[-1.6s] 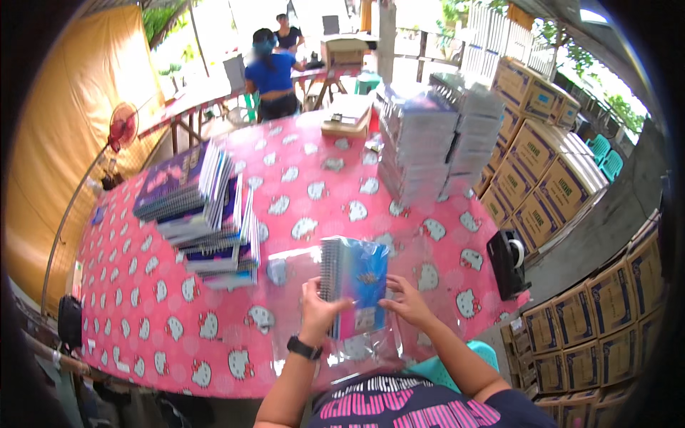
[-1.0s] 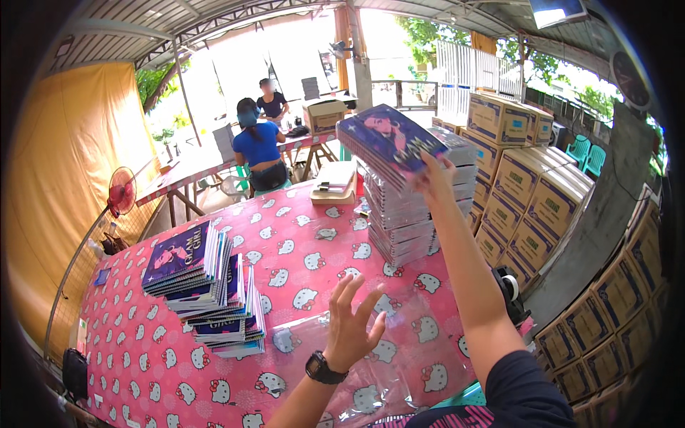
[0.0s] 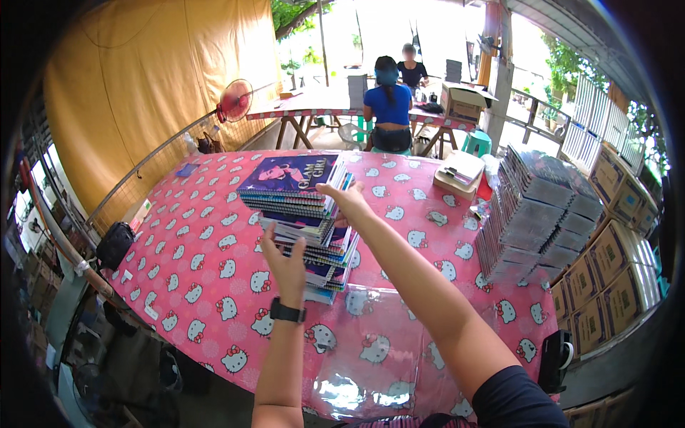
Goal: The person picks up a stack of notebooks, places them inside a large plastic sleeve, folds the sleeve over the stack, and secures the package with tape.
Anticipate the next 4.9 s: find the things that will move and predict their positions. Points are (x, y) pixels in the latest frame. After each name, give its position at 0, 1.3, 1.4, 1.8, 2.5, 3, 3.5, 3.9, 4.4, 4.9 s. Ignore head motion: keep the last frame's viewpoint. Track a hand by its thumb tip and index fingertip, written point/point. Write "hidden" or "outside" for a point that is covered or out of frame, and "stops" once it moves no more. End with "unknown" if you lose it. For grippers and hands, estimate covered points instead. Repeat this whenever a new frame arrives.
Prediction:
stack of Glam Girl spiral notebooks: (289, 182) (386, 362) (415, 359) (408, 357) (414, 350) (408, 349) (415, 347) (414, 351) (411, 356) (412, 358)
clear plastic sleeve: (391, 351) (391, 351) (391, 351) (391, 351) (391, 351) (406, 360) (398, 361) (395, 358) (390, 360) (390, 362)
left hand: (300, 240)/(273, 226) (366, 355)/(370, 338) (387, 377)/(385, 354) (385, 378)/(386, 359) (403, 347)/(396, 347) (386, 338)/(364, 321) (408, 352)/(368, 324) (396, 351)/(375, 332) (384, 300)/(389, 317) (377, 352)/(374, 343)
right hand: (318, 187)/(359, 187) (437, 392)/(453, 345) (430, 387)/(450, 346) (414, 383)/(431, 349) (482, 355)/(492, 350) (480, 365)/(488, 360) (387, 385)/(388, 376) (434, 368)/(450, 344) (423, 367)/(440, 343) (401, 382)/(406, 380)

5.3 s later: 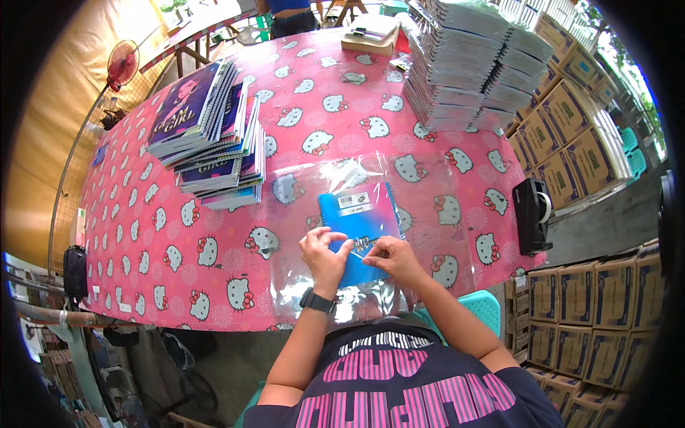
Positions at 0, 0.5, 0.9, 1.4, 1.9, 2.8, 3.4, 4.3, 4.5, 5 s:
clear plastic sleeve: (348, 244) (350, 241) (352, 240) (349, 240) (345, 240) (352, 238) (355, 240) (366, 238) (367, 237) (360, 246)
left hand: (349, 239)/(335, 230) (327, 233)/(328, 223) (357, 235)/(327, 226) (288, 239)/(271, 229) (309, 257)/(302, 241) (338, 225)/(335, 206) (329, 241)/(328, 222) (361, 250)/(360, 218) (366, 244)/(366, 212) (369, 247)/(361, 210)
right hand: (365, 262)/(369, 259) (387, 239)/(403, 211) (380, 244)/(403, 213) unknown

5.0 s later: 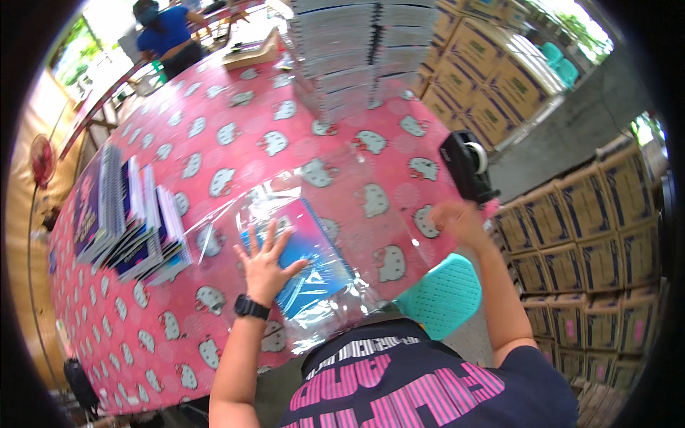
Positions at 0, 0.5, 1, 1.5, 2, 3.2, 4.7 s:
clear plastic sleeve: (301, 265) (304, 261) (305, 263) (309, 257) (301, 257) (302, 249) (305, 257)
strip of clear tape: hidden (496, 182) (488, 199) (320, 244) hidden hidden hidden
left hand: (307, 265)/(288, 232) (307, 264)/(289, 229) (312, 264)/(294, 230) (314, 257)/(287, 221) (295, 289)/(276, 277) (257, 222)/(261, 222) (264, 220)/(267, 218)
right hand: (433, 221)/(432, 219) (500, 184)/(500, 189) (479, 206)/(481, 210) (329, 248)/(348, 228) (340, 268)/(346, 250) (297, 186)/(297, 196) (272, 200)/(276, 188)

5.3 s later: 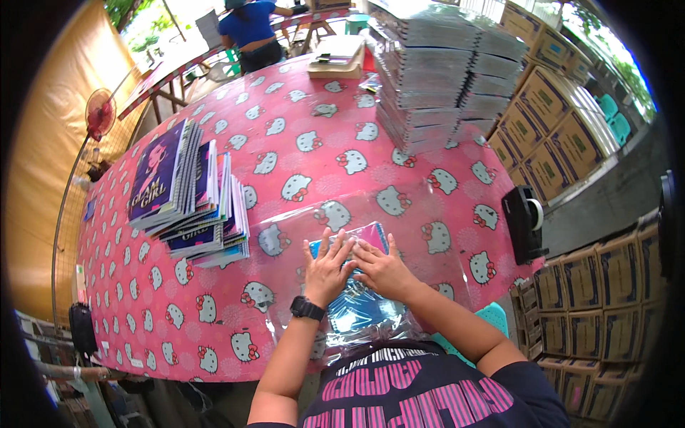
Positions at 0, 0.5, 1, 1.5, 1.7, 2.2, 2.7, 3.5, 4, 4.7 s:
stack of Glam Girl spiral notebooks: (355, 278) (355, 278) (355, 278) (355, 278) (362, 276) (347, 234) (338, 245) (333, 248) (329, 251) (325, 245)
clear plastic sleeve: (359, 289) (363, 292) (365, 294) (363, 293) (365, 288) (347, 230) (341, 241) (329, 245) (330, 247) (323, 237)
strip of clear tape: hidden (538, 235) (499, 264) (349, 240) hidden hidden hidden hidden hidden hidden
left hand: (355, 260)/(351, 240) (348, 258)/(350, 243) (345, 259)/(348, 246) (347, 260)/(345, 249) (326, 292)/(313, 277) (344, 269)/(314, 233) (326, 289)/(290, 255) (297, 295)/(278, 268) (327, 302)/(309, 257) (338, 306)/(323, 258)
right hand: (359, 275)/(358, 256) (540, 240)/(541, 242) (498, 256)/(498, 263) (356, 240)/(376, 233) (391, 271)/(399, 256) (371, 255)/(379, 201) (389, 262)/(389, 218) (376, 271)/(350, 246) (386, 270)/(342, 239) (395, 274)/(345, 262)

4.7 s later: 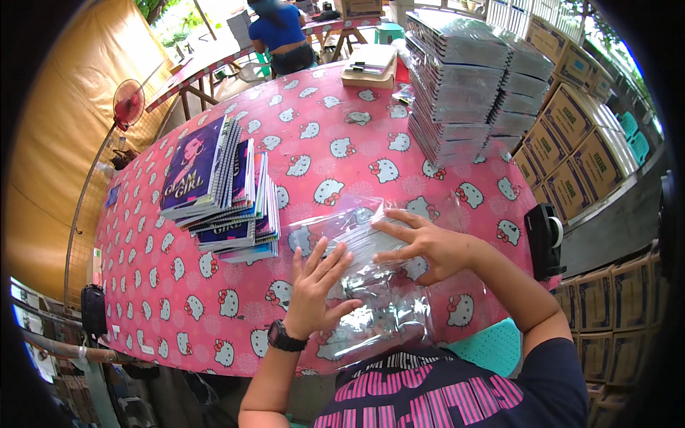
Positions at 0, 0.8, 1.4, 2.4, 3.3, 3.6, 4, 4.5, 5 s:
stack of Glam Girl spiral notebooks: (359, 248) (373, 246) (373, 249) (374, 249) (375, 254) (375, 254) (375, 254) (371, 255) (369, 259)
clear plastic sleeve: (356, 241) (374, 244) (374, 247) (374, 243) (368, 239) (372, 242) (372, 243) (371, 251) (372, 262)
strip of clear tape: hidden (558, 253) (532, 285) (386, 250) hidden hidden hidden hidden hidden
left hand: (366, 308)/(355, 260) (364, 310)/(372, 258) (359, 310)/(369, 258) (377, 266)/(374, 246) (342, 225)/(331, 209) (363, 243)/(351, 212) (366, 224)/(367, 215) (368, 274)/(367, 238) (361, 272)/(368, 260)
right hand: (421, 282)/(376, 266) (560, 255)/(561, 258) (534, 279)/(535, 285) (397, 250)/(400, 235) (391, 217)/(380, 186) (377, 232)/(372, 223) (381, 227)/(371, 195) (394, 265)/(378, 240) (398, 259)/(389, 254)

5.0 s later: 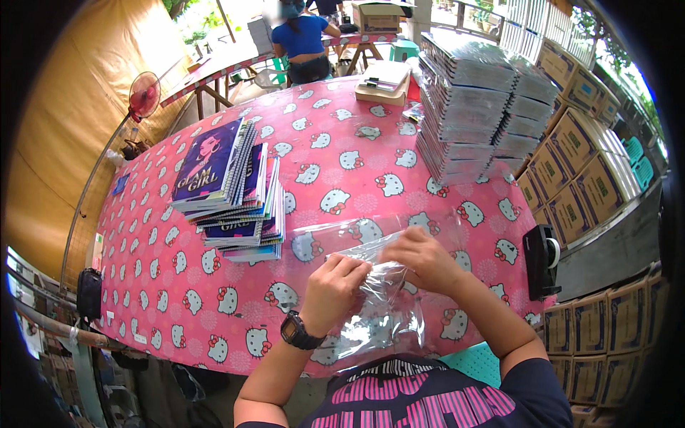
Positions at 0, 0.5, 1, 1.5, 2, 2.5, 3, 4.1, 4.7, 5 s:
stack of Glam Girl spiral notebooks: (369, 264) (367, 260) (371, 249) (376, 272) (378, 273) (377, 272) (376, 275) (539, 34) (527, 57) (520, 60)
clear plastic sleeve: (371, 267) (369, 260) (372, 249) (376, 275) (380, 274) (379, 273) (376, 276) (539, 34) (527, 57) (520, 60)
strip of clear tape: hidden hidden hidden hidden (555, 274) (546, 310) (371, 304) hidden hidden hidden
left hand: (360, 277)/(368, 265) (359, 255)/(355, 232) (366, 262)/(362, 256) (364, 306)/(334, 279) (362, 308)/(341, 286) (359, 308)/(341, 286) (368, 307)/(340, 286) (453, 262)/(477, 233) (292, 274)/(261, 246) (169, 193)/(161, 196)
right hand: (396, 267)/(388, 261) (385, 257)/(388, 248) (380, 260)/(384, 255) (378, 300)/(388, 290) (555, 276)/(558, 278) (543, 305)/(542, 305) (375, 311)/(381, 288) (566, 57)/(555, 60) (525, 78)/(531, 74) (297, 157)/(294, 154)

